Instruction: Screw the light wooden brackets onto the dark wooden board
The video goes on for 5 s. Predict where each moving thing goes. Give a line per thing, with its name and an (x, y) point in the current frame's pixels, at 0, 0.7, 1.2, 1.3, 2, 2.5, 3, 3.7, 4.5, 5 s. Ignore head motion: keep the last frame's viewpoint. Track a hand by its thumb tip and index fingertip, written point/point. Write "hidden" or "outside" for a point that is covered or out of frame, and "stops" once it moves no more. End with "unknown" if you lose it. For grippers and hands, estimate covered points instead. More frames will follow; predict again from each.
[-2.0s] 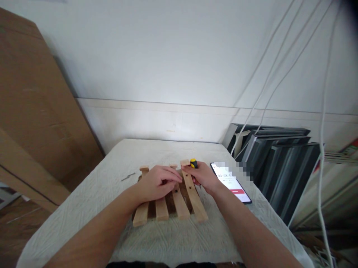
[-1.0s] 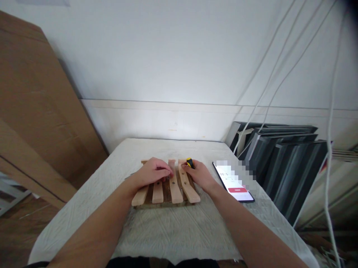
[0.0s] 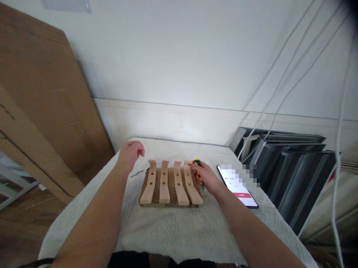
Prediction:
yellow and black screwdriver: (199, 173) (199, 174) (206, 162) (205, 167) (204, 166) (196, 171) (206, 160) (205, 162) stops
small metal screw: hidden hidden (171, 159) (177, 165) (190, 169) (189, 171) stops
left hand: (141, 149)/(143, 155) (140, 168)/(141, 169) (171, 158)/(171, 163) (180, 166)/(179, 171) (186, 172)/(188, 177) (183, 177)/(189, 181) (182, 176)/(189, 180) stops
right hand: (190, 165)/(191, 166) (194, 166)/(195, 165) (198, 165)/(196, 164) (196, 170)/(193, 169) (194, 168)/(192, 167) (191, 173)/(187, 172) (199, 162)/(196, 159) (199, 161)/(197, 163) stops

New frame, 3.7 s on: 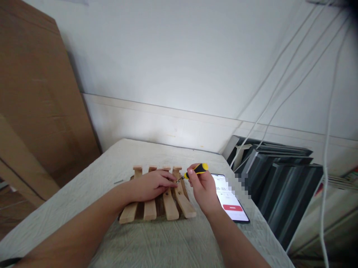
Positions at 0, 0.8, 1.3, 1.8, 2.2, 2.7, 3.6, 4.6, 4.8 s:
yellow and black screwdriver: (196, 171) (195, 171) (194, 172) (192, 170) (189, 167) (187, 165) (190, 169) stops
right hand: (189, 170)/(187, 172) (190, 170)/(188, 171) (188, 170)/(186, 172) (188, 171)/(184, 165) (188, 169)/(183, 163) (184, 169)/(183, 166) (192, 168)/(186, 163) (191, 168)/(187, 161) (189, 168)/(186, 165)

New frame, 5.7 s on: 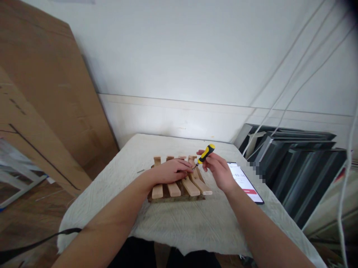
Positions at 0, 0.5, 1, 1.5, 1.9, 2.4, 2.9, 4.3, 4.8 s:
right hand: (205, 156)/(199, 157) (203, 156)/(200, 154) (202, 157)/(200, 154) (201, 157)/(198, 155) (201, 156)/(199, 156) (206, 155)/(200, 152) (207, 154)/(201, 150) (203, 156)/(200, 151) (201, 156)/(203, 151)

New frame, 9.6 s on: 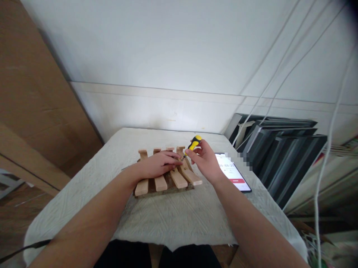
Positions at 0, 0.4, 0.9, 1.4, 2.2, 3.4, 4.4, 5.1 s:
yellow and black screwdriver: (192, 146) (193, 148) (192, 147) (194, 148) (194, 148) (186, 163) (175, 171) (195, 146)
right hand: (187, 151)/(190, 146) (186, 150)/(192, 148) (185, 152)/(191, 148) (187, 149)/(188, 149) (189, 151)/(189, 144) (189, 165)/(182, 155) (183, 169)/(179, 167) (190, 152)/(189, 148)

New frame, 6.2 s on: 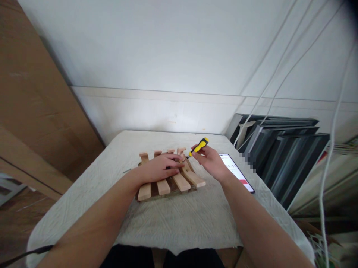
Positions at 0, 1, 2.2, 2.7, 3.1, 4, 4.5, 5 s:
right hand: (192, 152)/(191, 150) (190, 153)/(190, 154) (191, 152)/(188, 149) (193, 149)/(189, 149) (190, 149)/(192, 151) (189, 151)/(196, 156) (194, 153)/(194, 151) (190, 151)/(194, 148)

